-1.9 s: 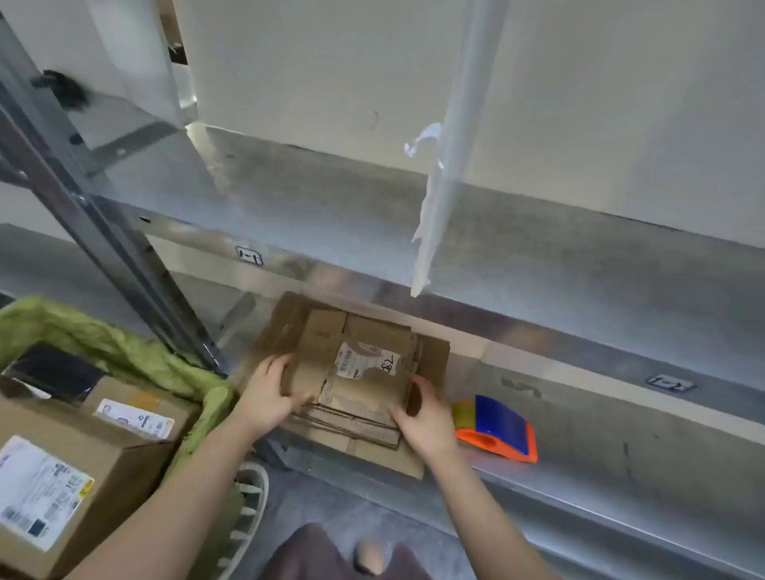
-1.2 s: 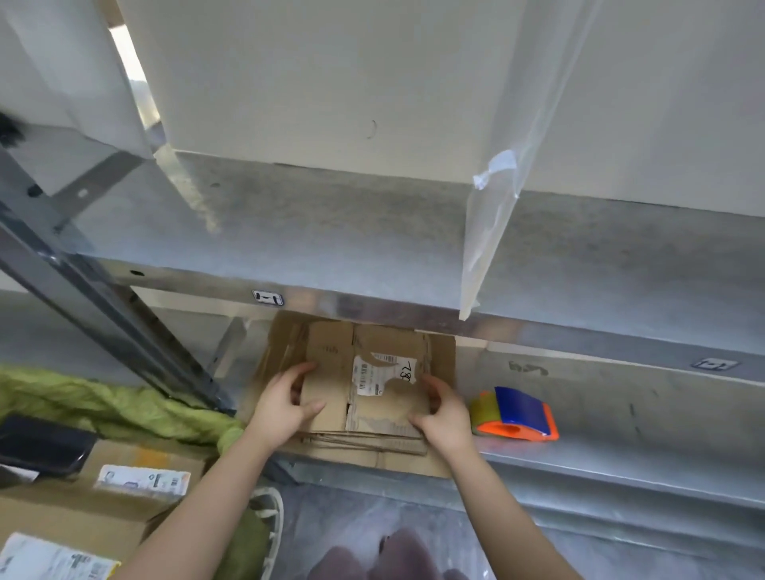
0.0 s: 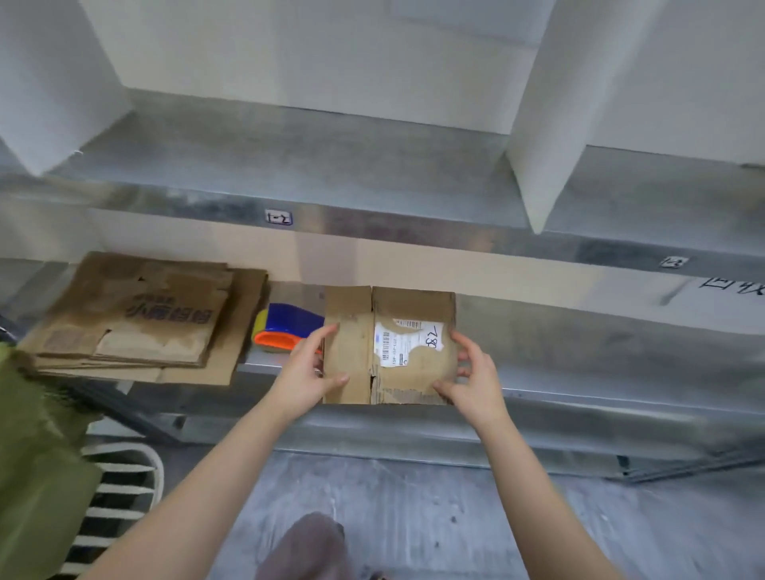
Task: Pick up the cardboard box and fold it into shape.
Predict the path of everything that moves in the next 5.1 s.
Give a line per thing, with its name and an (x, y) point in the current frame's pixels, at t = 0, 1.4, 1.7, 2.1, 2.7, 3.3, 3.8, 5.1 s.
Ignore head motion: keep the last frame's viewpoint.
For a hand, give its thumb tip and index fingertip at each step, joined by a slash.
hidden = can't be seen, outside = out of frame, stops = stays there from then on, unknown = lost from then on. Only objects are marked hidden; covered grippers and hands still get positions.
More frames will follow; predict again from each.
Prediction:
small cardboard box with white label: (390, 346) (430, 331) (426, 332) (429, 336) (430, 344) (434, 352) (431, 340) (433, 341)
left hand: (349, 375)/(337, 322) (416, 336)/(400, 302) (413, 335)/(395, 297) (421, 328)/(404, 302) (416, 342)/(411, 313) (420, 347)/(411, 317) (414, 331)/(407, 304) (287, 356)/(297, 320)
right hand: (433, 386)/(450, 334) (456, 336)/(468, 311) (456, 337)/(461, 323) (457, 331)/(474, 307) (455, 342)/(465, 324) (460, 344)/(464, 326) (455, 323)/(461, 311) (343, 350)/(348, 327)

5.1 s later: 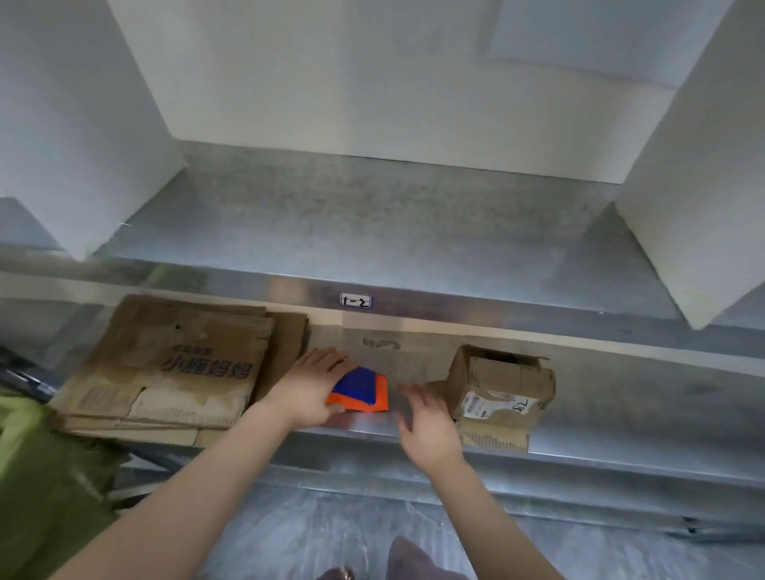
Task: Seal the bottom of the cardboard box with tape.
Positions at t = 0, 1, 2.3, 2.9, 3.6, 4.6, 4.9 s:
blue and orange tape dispenser: (350, 389) (330, 383) (503, 409) (499, 357) (449, 352) (454, 368) (461, 369)
left hand: (337, 420)/(346, 376) (332, 395)/(340, 370) (480, 438)/(488, 374) (477, 383)/(485, 329) (444, 360)/(438, 351) (454, 389)/(447, 344) (458, 393)/(450, 352)
right hand: (399, 413)/(402, 384) (389, 391)/(391, 371) (540, 396)/(532, 399) (603, 370)/(601, 385) (589, 370)/(582, 384) (587, 377)/(575, 382) (546, 381)/(539, 393)

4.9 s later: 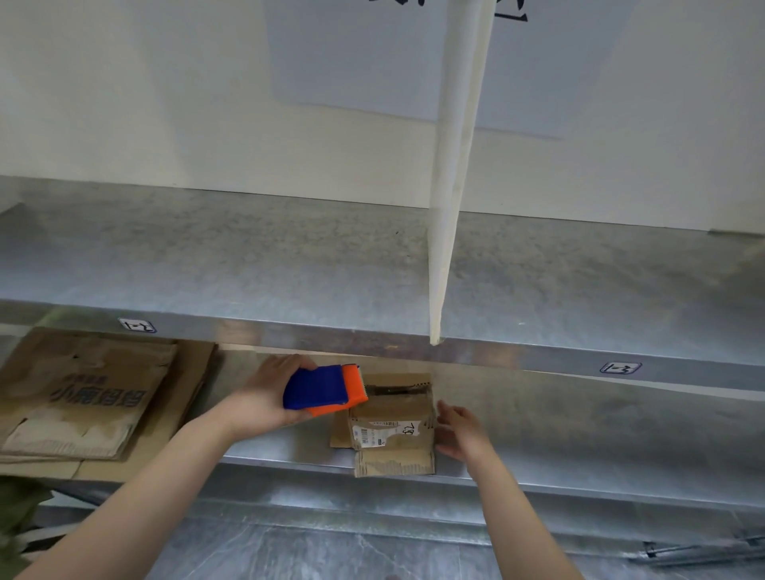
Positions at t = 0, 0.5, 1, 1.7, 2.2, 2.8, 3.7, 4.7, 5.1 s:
small cardboard box with white label: (392, 425) (394, 429) (394, 434) (394, 434) (384, 433) (378, 434) (372, 427) stops
blue and orange tape dispenser: (323, 390) (327, 401) (346, 394) (379, 373) (359, 375) (317, 385) (298, 403) (292, 411) (289, 403)
left hand: (320, 414)/(318, 373) (313, 428)/(323, 383) (326, 416)/(343, 375) (358, 379)/(373, 342) (343, 393)/(354, 352) (304, 399)/(315, 361) (286, 431)/(288, 389) (279, 439)/(284, 391) (272, 428)/(283, 384)
right hand: (438, 401)/(436, 413) (413, 409)/(422, 372) (410, 421)/(420, 383) (439, 393)/(435, 381) (412, 407)/(424, 379) (399, 426)/(415, 399) (381, 430)/(384, 389) (387, 434)/(382, 404) (386, 433)/(382, 401)

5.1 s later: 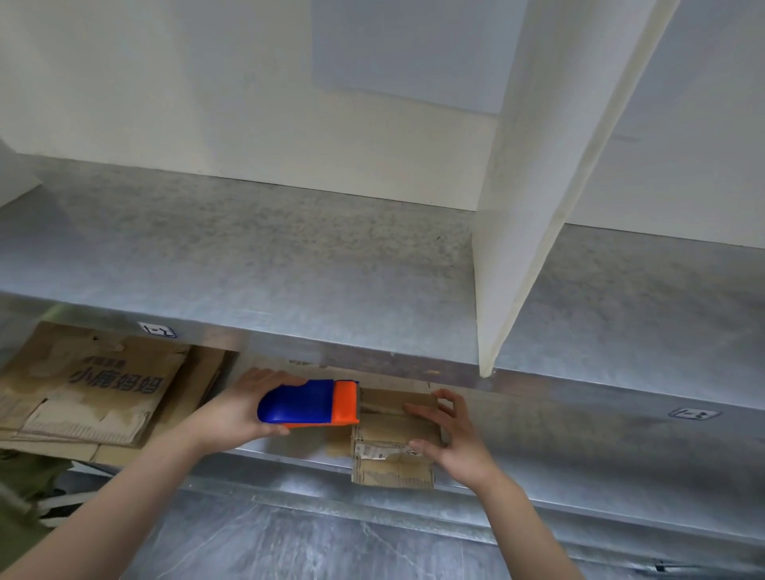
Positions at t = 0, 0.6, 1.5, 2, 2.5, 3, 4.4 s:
blue and orange tape dispenser: (307, 403) (278, 398) (313, 413) (287, 416) (271, 413) stops
left hand: (290, 429)/(303, 384) (262, 426)/(276, 380) (314, 431)/(313, 390) (277, 430)/(291, 389) (325, 425)/(329, 380) (367, 440)/(355, 398) (385, 455)/(389, 415)
right hand: (406, 441)/(404, 407) (407, 440)/(401, 414) (405, 436)/(401, 414) (405, 437)/(401, 414) (409, 438)/(410, 400) (412, 436)/(423, 401) (394, 453)/(398, 417)

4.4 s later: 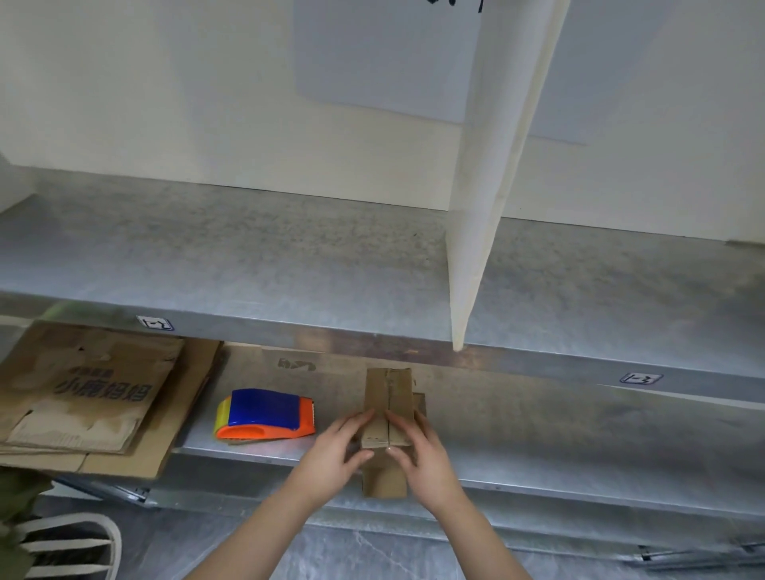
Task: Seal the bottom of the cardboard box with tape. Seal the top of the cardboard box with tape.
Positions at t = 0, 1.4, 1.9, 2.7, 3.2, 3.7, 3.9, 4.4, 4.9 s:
blue and orange tape dispenser: (264, 415) (268, 411) (238, 409) (259, 403) (351, 428) (389, 436) (381, 436) (366, 440) (353, 455)
left hand: (374, 448)/(377, 409) (273, 426)/(272, 400) (231, 426)/(246, 389) (237, 425)/(249, 373) (324, 449)/(339, 403) (363, 463)/(379, 413) (355, 461)/(372, 408) (341, 467)/(353, 408) (341, 446)/(345, 413)
right hand: (382, 444)/(385, 410) (316, 437)/(329, 408) (319, 438)/(327, 418) (307, 416)/(304, 404) (409, 434)/(390, 422) (451, 431)/(433, 429) (433, 442)/(428, 424) (426, 438)/(416, 432) (410, 441)/(409, 405)

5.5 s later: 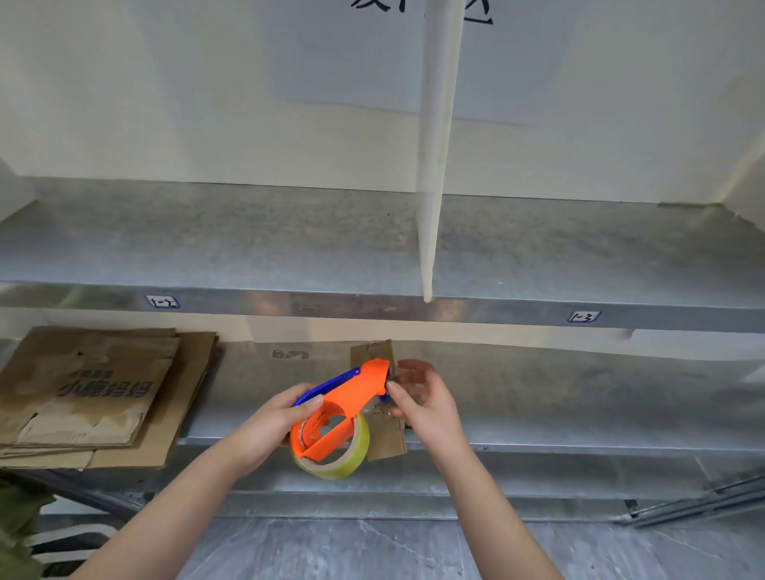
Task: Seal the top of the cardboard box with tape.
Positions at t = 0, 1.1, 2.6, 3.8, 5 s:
small cardboard box with white label: (380, 416) (380, 416) (380, 416) (375, 390) (375, 390)
blue and orange tape dispenser: (339, 415) (351, 393) (347, 406) (312, 405) (322, 415)
left hand: (331, 401)/(337, 390) (331, 418)/(337, 375) (330, 435)/(337, 373) (300, 424)/(306, 375) (314, 428)/(319, 385)
right hand: (389, 383)/(397, 367) (396, 378)/(388, 382) (399, 401)/(396, 407) (393, 382)/(396, 362) (383, 397)/(389, 362)

